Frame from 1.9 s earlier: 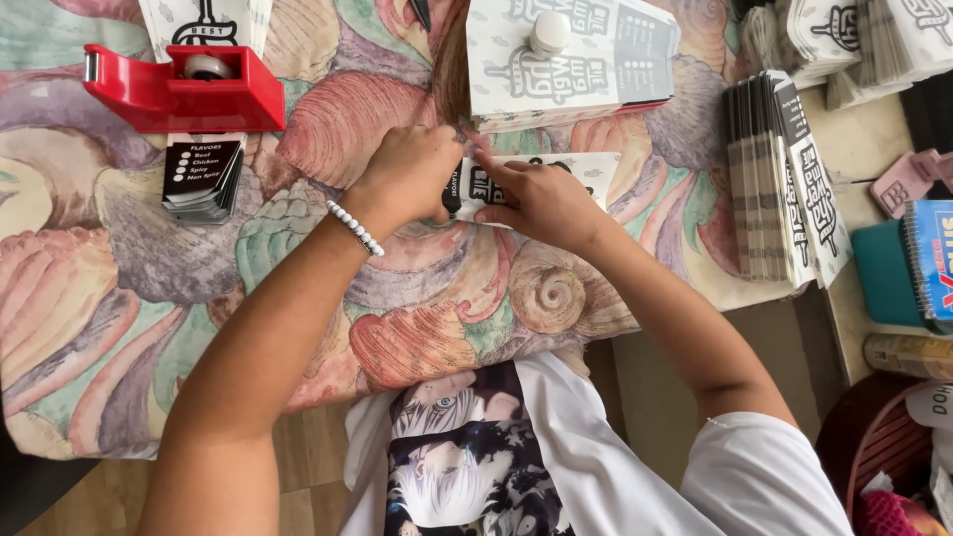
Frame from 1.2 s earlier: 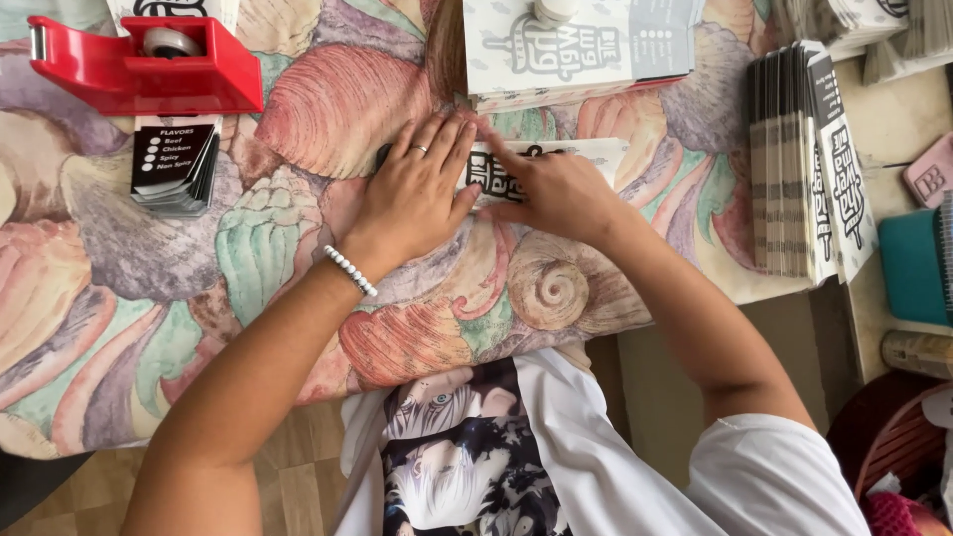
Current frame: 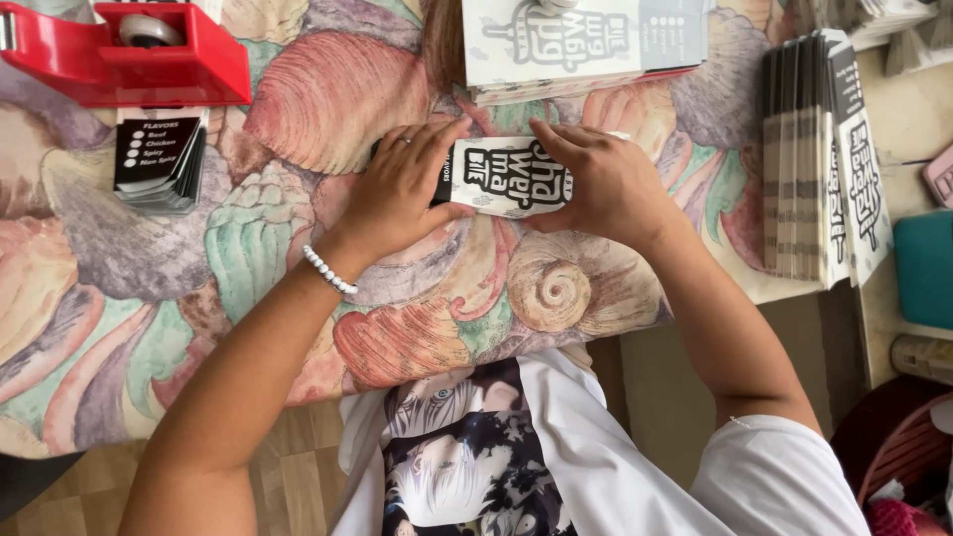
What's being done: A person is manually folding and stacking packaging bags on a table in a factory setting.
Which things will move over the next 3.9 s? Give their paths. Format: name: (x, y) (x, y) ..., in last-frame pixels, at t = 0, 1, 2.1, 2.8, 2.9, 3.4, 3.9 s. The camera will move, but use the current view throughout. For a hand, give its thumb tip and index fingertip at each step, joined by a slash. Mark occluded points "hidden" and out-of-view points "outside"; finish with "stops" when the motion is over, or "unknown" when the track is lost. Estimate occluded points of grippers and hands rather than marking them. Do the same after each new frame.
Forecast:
stack of folded shawarma bags: (499, 177) (504, 173) (521, 176) (508, 182) (507, 178) (438, 54) (455, 31)
left hand: (477, 219)/(468, 125) (467, 221)/(467, 120) (467, 219)/(485, 136) (460, 223)/(486, 140) (444, 191)/(486, 128) (465, 134)/(393, 66) (457, 117)/(406, 101)
right hand: (530, 229)/(534, 125) (555, 232)/(566, 131) (582, 235)/(658, 118) (507, 158)/(501, 152) (517, 158)/(507, 150) (478, 121)/(448, 100) (475, 123)/(450, 94)

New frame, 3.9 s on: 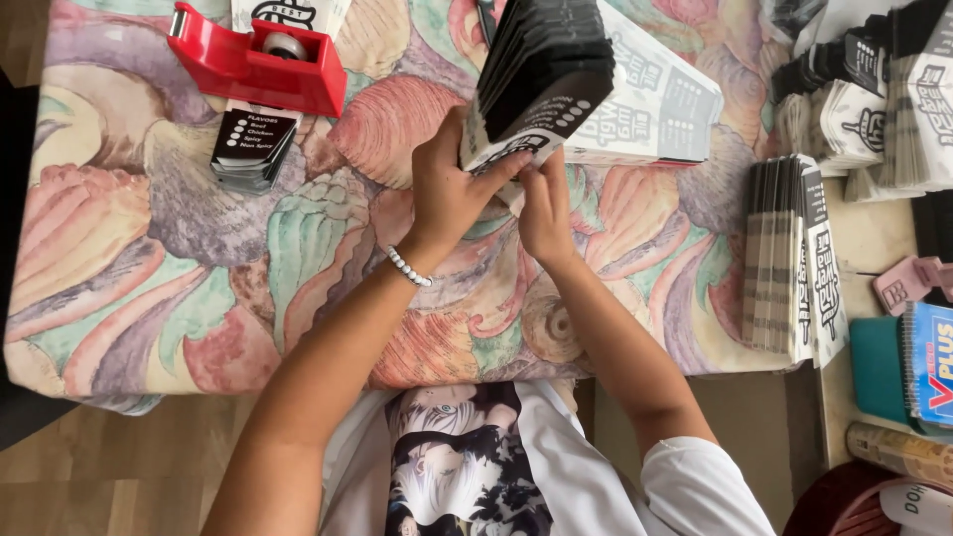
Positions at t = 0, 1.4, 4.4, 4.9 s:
stack of folded shawarma bags: (536, 89) (399, 85) (346, 108) (346, 108)
red tape dispenser: (261, 63) (265, 22) (302, 50) (302, 50)
left hand: (527, 151)/(487, 132) (273, 73)/(278, 3) unknown
right hand: (532, 162)/(516, 136) (424, 122)/(417, 106) (817, 240)/(834, 236) (827, 235)/(837, 239)

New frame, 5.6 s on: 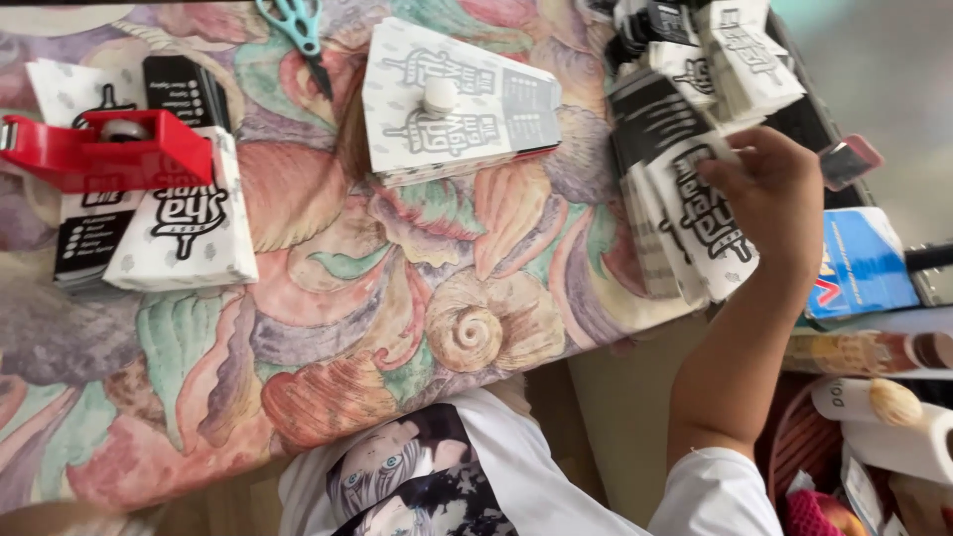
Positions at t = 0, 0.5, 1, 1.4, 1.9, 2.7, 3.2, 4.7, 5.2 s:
printed paper shawarma bag: (694, 186) (419, 240) (415, 255) (433, 235) (435, 242) (568, 228) (577, 210) (423, 338) (423, 338)
printed paper shawarma bag: hidden hidden hidden hidden hidden (397, 275) (407, 276) (419, 287) (419, 287)
printed paper shawarma bag: hidden hidden hidden hidden hidden hidden hidden (437, 199) (403, 232)
left hand: (306, 446)/(206, 373) (362, 273)/(352, 240) (345, 245)/(353, 240) (335, 237)/(346, 229) (334, 249)/(331, 227) (355, 306)/(347, 253) (345, 263)/(355, 267) (384, 291)/(383, 257) (327, 255)/(348, 246)
right hand: (697, 163)/(713, 161) (394, 244)/(383, 209) (434, 239)/(434, 231) (495, 200)/(515, 137) (511, 201)/(520, 193) (658, 208)/(673, 166) (665, 205)/(667, 199) (503, 177)/(505, 170) (509, 224)/(489, 155)

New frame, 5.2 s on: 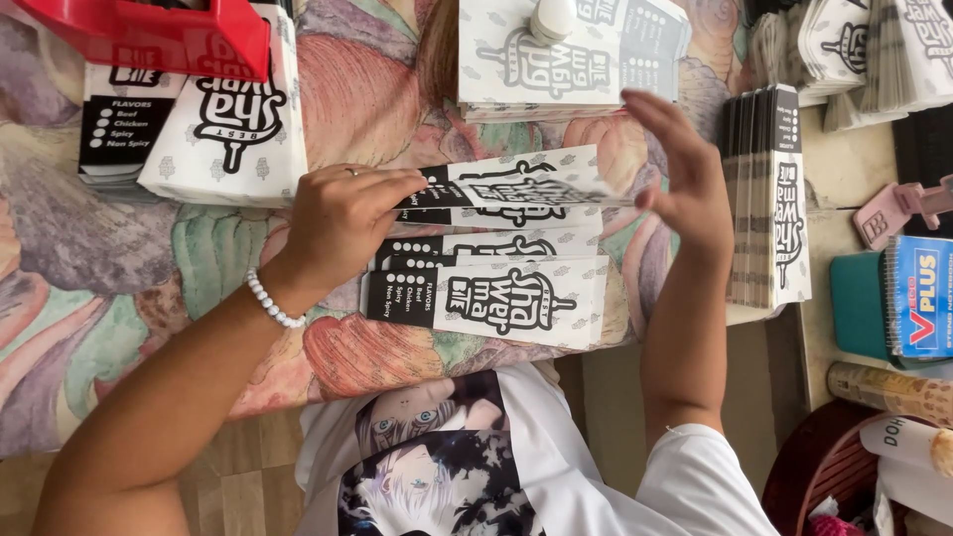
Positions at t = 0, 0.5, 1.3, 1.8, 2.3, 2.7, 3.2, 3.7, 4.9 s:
printed paper shawarma bag: (506, 188) (501, 223) (529, 217) (672, 190) (776, 236) (524, 256) (490, 296) (481, 304) (481, 304)
printed paper shawarma bag: hidden hidden hidden (475, 257) (499, 258) (479, 296) hidden hidden hidden
printed paper shawarma bag: (506, 167) (506, 167) (506, 167) (506, 167) (506, 167) (506, 167) (486, 194) (502, 193) (520, 213)
left hand: (396, 192)/(425, 187) (446, 231)/(446, 200) (426, 198)/(402, 181) (407, 303)/(411, 238) (416, 236)/(419, 243) (399, 226)/(430, 219) (474, 326)/(486, 297) (446, 219)/(452, 161) (437, 229)/(442, 221)
right hand: (639, 202)/(623, 107) (570, 214)/(585, 205) (622, 184)/(644, 180) (739, 213)/(752, 209) (864, 229)/(921, 202) (587, 272)/(576, 244) (552, 204)/(557, 144) (574, 203)/(564, 155) (585, 209)/(553, 135)

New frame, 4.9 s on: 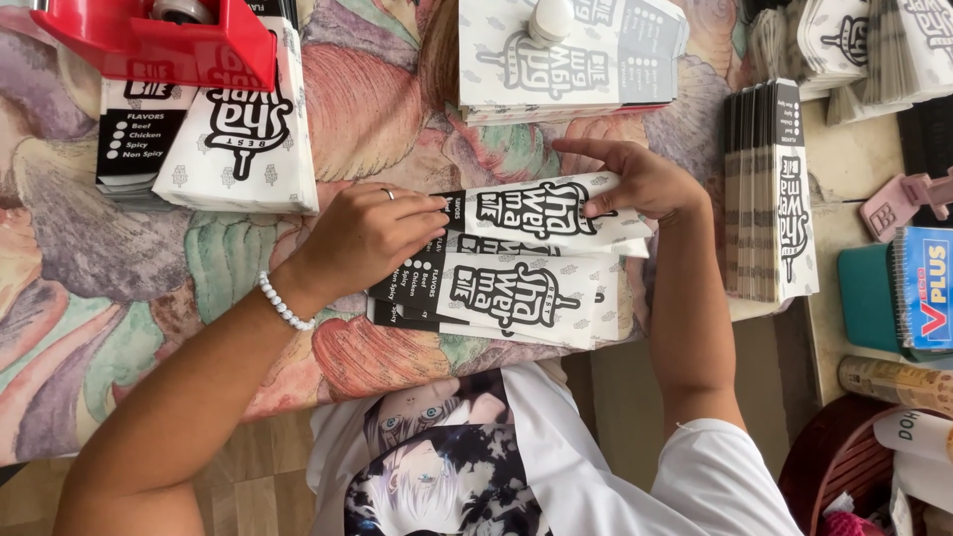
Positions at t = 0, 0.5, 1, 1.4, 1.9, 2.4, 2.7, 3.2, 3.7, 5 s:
printed paper shawarma bag: (521, 210) (510, 172) (505, 182) (521, 168) (690, 151) (604, 239) (577, 283) (530, 265) (485, 269) hidden
printed paper shawarma bag: hidden hidden hidden hidden (469, 208) (499, 144) (503, 198) (517, 218) hidden hidden
printed paper shawarma bag: hidden hidden hidden hidden hidden hidden hidden hidden (781, 182) (540, 224)
left hand: (441, 230)/(446, 221) (417, 192)/(416, 190) (410, 194)/(418, 169) (415, 188)/(410, 159) (413, 202)/(408, 183) (407, 253)/(387, 244) (465, 254)/(478, 210) (471, 264)/(481, 206) (461, 284)/(491, 237) (416, 209)/(423, 169)
right hand: (586, 207)/(554, 135) (614, 226)/(578, 132) (611, 131)/(617, 125) (593, 150)/(610, 138) (778, 162)/(844, 129) (667, 216)/(668, 221) (654, 256)/(631, 239) (604, 324)/(558, 249) (752, 230)/(793, 211) (637, 200)/(654, 193)

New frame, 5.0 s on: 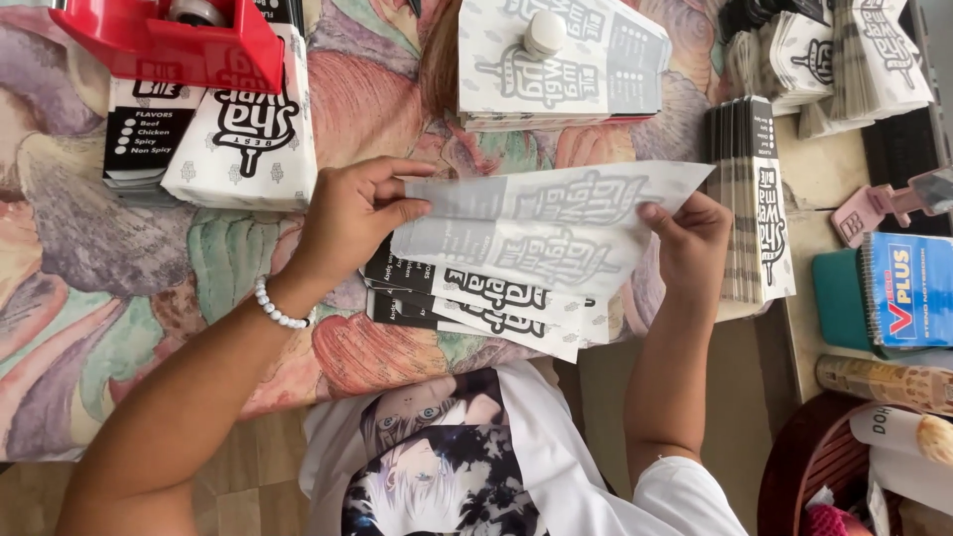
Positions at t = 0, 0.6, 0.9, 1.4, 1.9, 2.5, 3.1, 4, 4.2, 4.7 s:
printed paper shawarma bag: (543, 223) (653, 250) (578, 239) (530, 248) (509, 236) (500, 258) stops
printed paper shawarma bag: hidden (466, 234) (464, 211) (544, 206) (544, 206) hidden hidden hidden hidden hidden
printed paper shawarma bag: hidden hidden hidden hidden (762, 187) (571, 231) (531, 238) (574, 236) (658, 246) (528, 215)
left hand: (426, 206)/(434, 168) (433, 287)/(449, 213) (420, 218)/(444, 210) (425, 285)/(401, 247) (470, 271)/(492, 218) (459, 244)/(447, 145) (451, 219)/(441, 196) (449, 229)/(459, 203) (421, 209)/(432, 200) (426, 240)/(405, 242)
right hand: (633, 203)/(649, 196) (756, 215)/(757, 215) (690, 226)/(693, 217) (598, 285)/(605, 269) (735, 248)/(769, 234) (631, 270)/(659, 250) (605, 216)/(631, 206) (665, 234)/(665, 220) (767, 232)/(773, 228) (581, 266)/(580, 245)

